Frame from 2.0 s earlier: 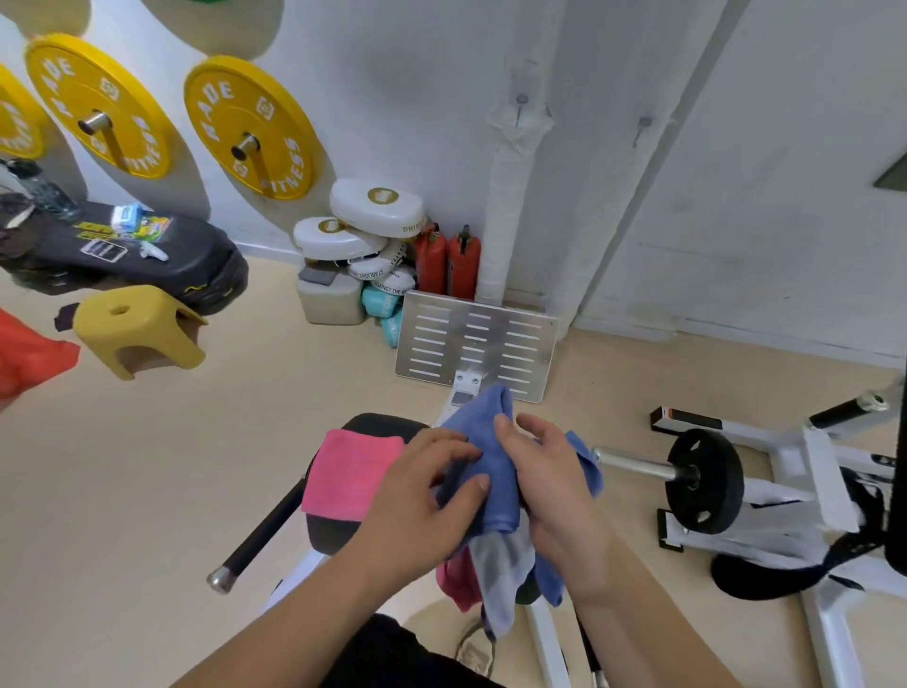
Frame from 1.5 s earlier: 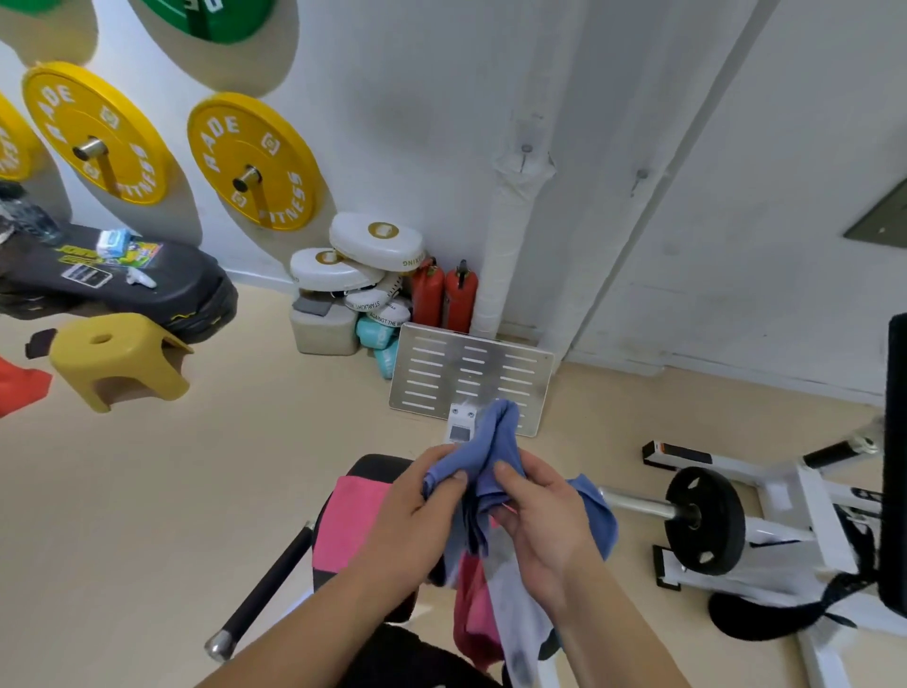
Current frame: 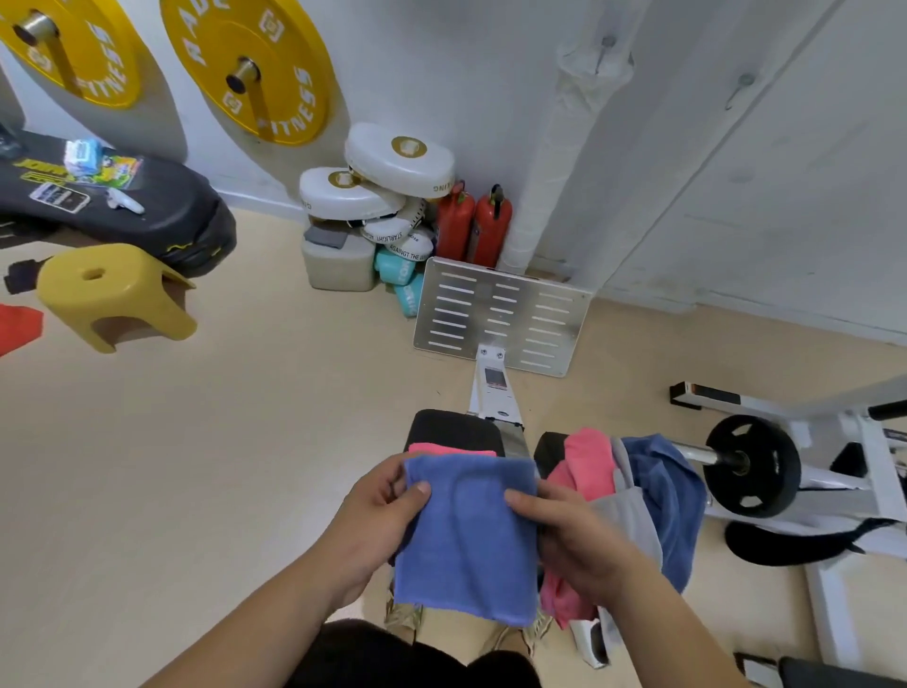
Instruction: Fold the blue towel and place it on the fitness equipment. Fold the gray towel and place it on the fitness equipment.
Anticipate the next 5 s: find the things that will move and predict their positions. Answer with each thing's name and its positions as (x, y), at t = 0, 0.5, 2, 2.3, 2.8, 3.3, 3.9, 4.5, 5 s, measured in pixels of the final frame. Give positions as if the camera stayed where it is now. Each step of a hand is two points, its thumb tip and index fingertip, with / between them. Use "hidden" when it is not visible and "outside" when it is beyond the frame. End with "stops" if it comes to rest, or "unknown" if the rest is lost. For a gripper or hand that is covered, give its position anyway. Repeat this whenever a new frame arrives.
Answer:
blue towel: (468, 536) (452, 491) (470, 489) (465, 504) stops
gray towel: (631, 518) (631, 518) (631, 518) (625, 527) (666, 572) (815, 623) outside outside outside
pink towel: (584, 475) (584, 475) (584, 475) (584, 475) (584, 475) (584, 475) (584, 475) (584, 475) (590, 531)
left hand: (422, 487)/(442, 468) (416, 463)/(420, 441) (444, 526)/(453, 483) (587, 560)/(593, 557) (612, 537)/(609, 552) (800, 610)/(813, 608) (867, 641)/(839, 546) (698, 618)/(694, 601) (614, 559)/(600, 552)
right hand: (500, 500)/(484, 487) (483, 470)/(480, 467) (496, 500)/(503, 465) (613, 544)/(607, 527) (720, 612)/(717, 597) (766, 610)/(763, 612) outside outside (773, 541)/(759, 527)

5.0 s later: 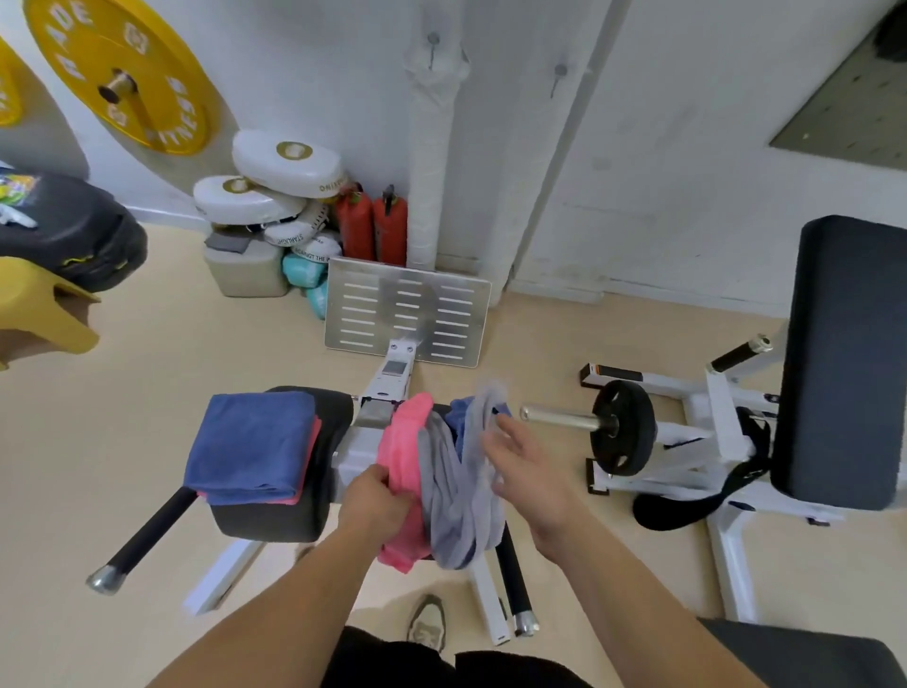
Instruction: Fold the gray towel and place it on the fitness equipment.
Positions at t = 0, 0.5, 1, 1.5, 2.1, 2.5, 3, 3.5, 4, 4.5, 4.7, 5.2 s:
gray towel: (462, 485) (451, 465) (436, 512) stops
pink towel: (404, 475) (375, 484) (483, 490) (508, 497) (520, 498) (526, 485) (559, 536) (528, 565) (581, 499) (603, 525) (574, 550) (580, 509)
left hand: (406, 492)/(397, 487) (378, 444)/(344, 456) (449, 474)/(464, 451) (581, 449)/(637, 386) (525, 452)/(499, 452) (433, 393)/(453, 393) (547, 491)/(576, 493) (603, 518)/(620, 454) (516, 570)/(499, 564) (666, 499)/(672, 496) (653, 514)/(666, 509) (515, 548)/(526, 523)
right hand: (480, 434)/(472, 425) (425, 502)/(426, 509) (547, 444)/(529, 436) (574, 510)/(583, 397) (588, 466)/(647, 480) (638, 492)/(652, 494) (591, 527)/(614, 525) (559, 563)/(569, 457) (726, 414)/(714, 432) (693, 493)/(684, 497) (669, 506)/(666, 510) (717, 416)/(726, 441)

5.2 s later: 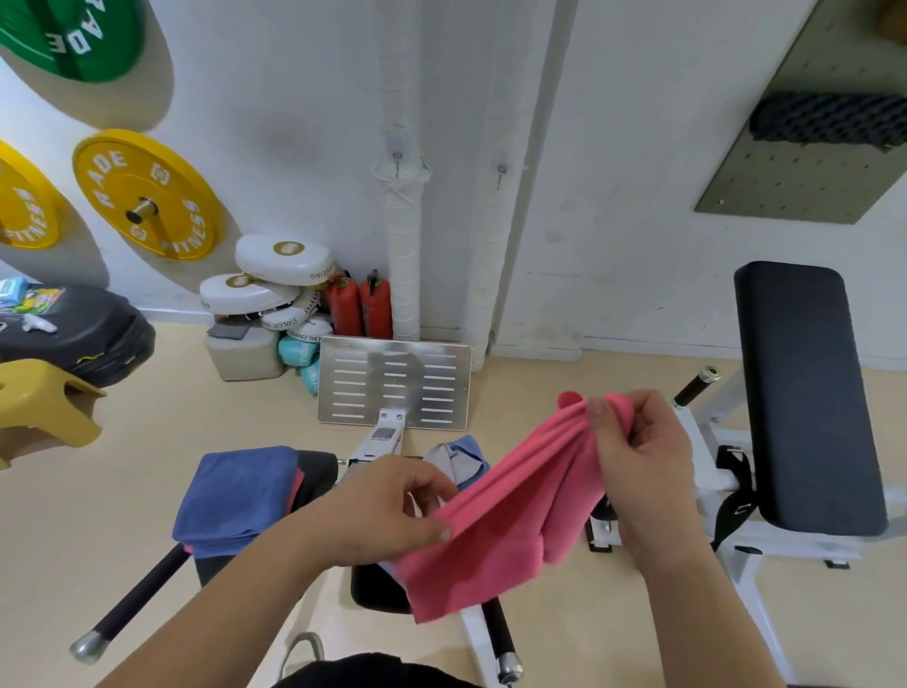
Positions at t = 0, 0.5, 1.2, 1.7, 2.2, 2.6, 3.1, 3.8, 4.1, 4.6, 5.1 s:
pink towel: (517, 508) (490, 472) (374, 484) (275, 426) (249, 360) (271, 385) (258, 326) (305, 412) (317, 395) (363, 388) (343, 416)
left hand: (448, 531)/(459, 511) (387, 422)/(397, 421) (371, 418)/(379, 405) (299, 364)/(309, 347) (251, 311)/(252, 310) (227, 260)/(237, 251) (246, 284)/(260, 281) (292, 295)/(307, 289) (246, 280)/(253, 272) (252, 316)/(273, 321) (322, 346)/(333, 357)
right hand: (595, 401)/(603, 418) (638, 413)/(634, 430) (389, 422)/(375, 413) (310, 352)/(287, 360) (292, 378)/(291, 311) (313, 389)/(346, 377) (422, 395)/(442, 407) (358, 412)/(354, 417) (428, 419)/(427, 418) (495, 347)/(483, 351) (405, 360)/(411, 373)

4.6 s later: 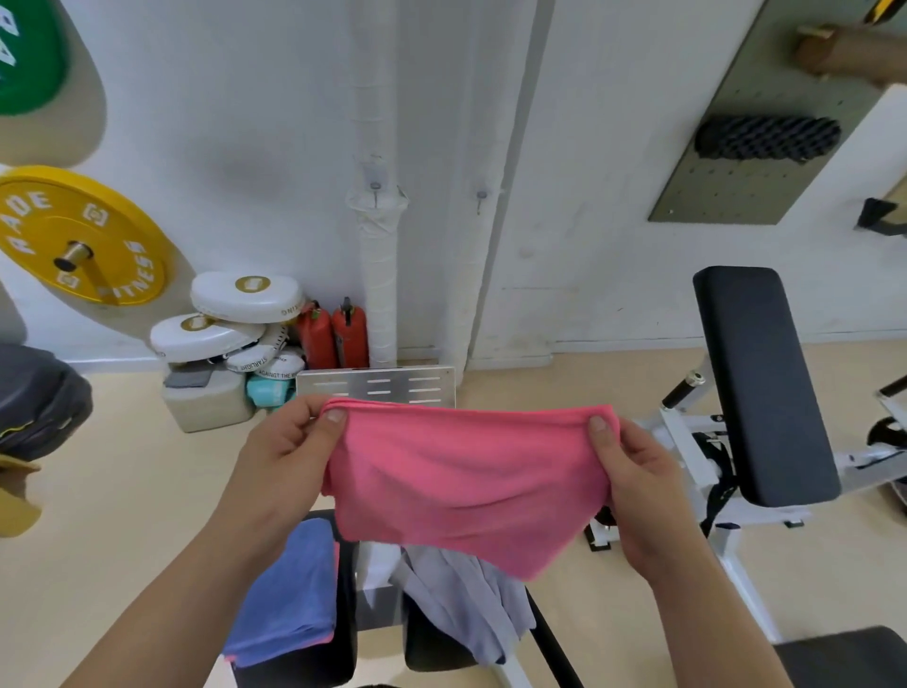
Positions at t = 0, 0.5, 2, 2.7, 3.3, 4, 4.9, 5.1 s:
pink towel: (468, 479) (462, 517) (424, 494) (437, 508) (437, 524) (436, 528) (256, 569) (261, 579)
left hand: (330, 415)/(355, 418) (426, 445)/(442, 456) (375, 422)/(394, 417) (413, 468)/(420, 460) (399, 489)/(395, 449) (412, 522)/(406, 490) (213, 612)/(220, 573) (216, 619)/(219, 584)
right hand: (592, 419)/(576, 422) (509, 445)/(515, 457) (491, 439)/(476, 436) (492, 446)/(478, 462) (481, 514)/(480, 474) (477, 462)/(478, 473) (297, 590)/(313, 548) (306, 596)/(316, 557)

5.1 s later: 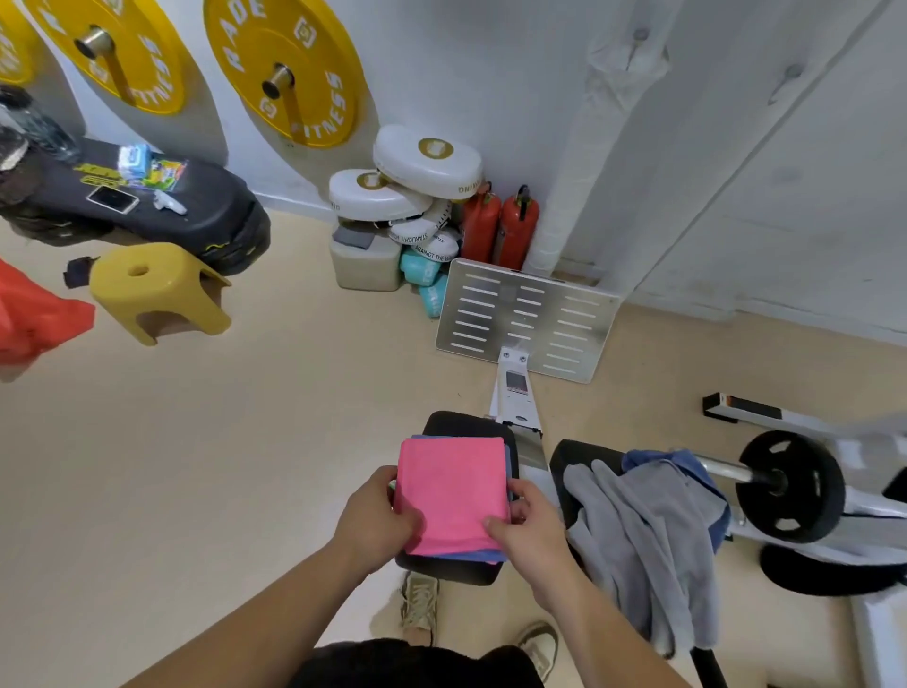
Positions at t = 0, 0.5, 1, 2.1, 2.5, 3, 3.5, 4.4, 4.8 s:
gray towel: (649, 542) (649, 542) (649, 542) (639, 542) (648, 549) (829, 629) outside (890, 606) (820, 632)
pink towel: (453, 494) (472, 492) (470, 491) (455, 495) stops
left hand: (411, 517)/(410, 479) (456, 525)/(477, 467) (446, 562)/(458, 491) (689, 588)/(683, 581) (709, 595)/(717, 603) outside outside (771, 657)/(713, 669) outside
right hand: (490, 525)/(500, 486) (485, 529)/(504, 463) (497, 526)/(510, 472) (762, 633)/(746, 610) (766, 646)/(747, 618) outside outside outside outside

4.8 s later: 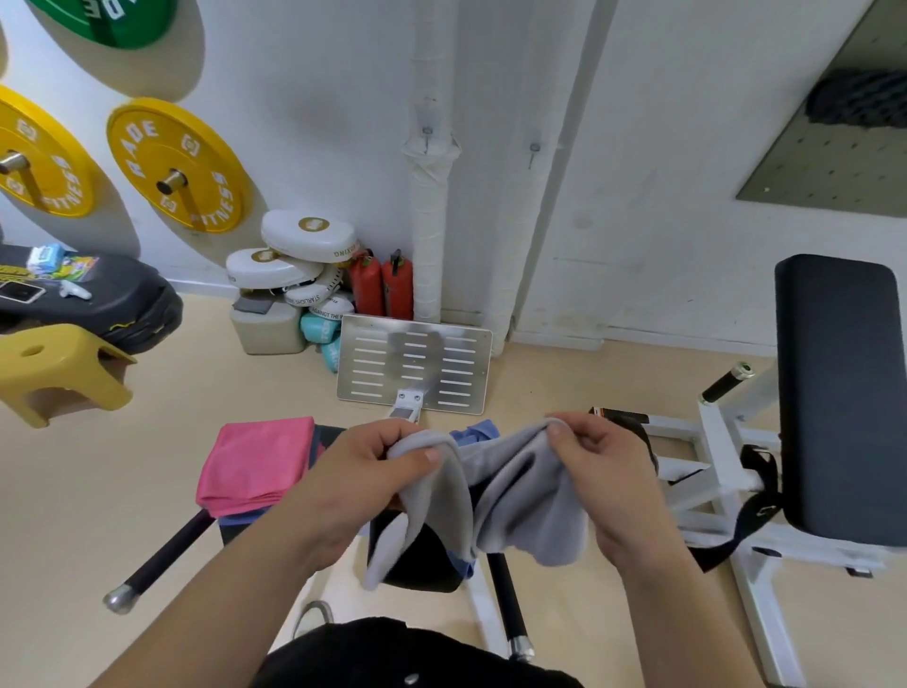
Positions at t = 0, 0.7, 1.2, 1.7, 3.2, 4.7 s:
gray towel: (489, 489) (446, 521) (458, 483) (450, 417) (302, 414) (341, 378)
left hand: (433, 453)/(443, 456) (448, 469)/(454, 432) (408, 421)/(419, 418) (384, 374)/(375, 376) (344, 334)/(352, 322) (324, 265)/(337, 261)
right hand: (554, 429)/(541, 425) (453, 481)/(462, 477) (515, 456)/(524, 466) (520, 372)/(508, 381) (364, 349)/(341, 329) (391, 425)/(393, 428)

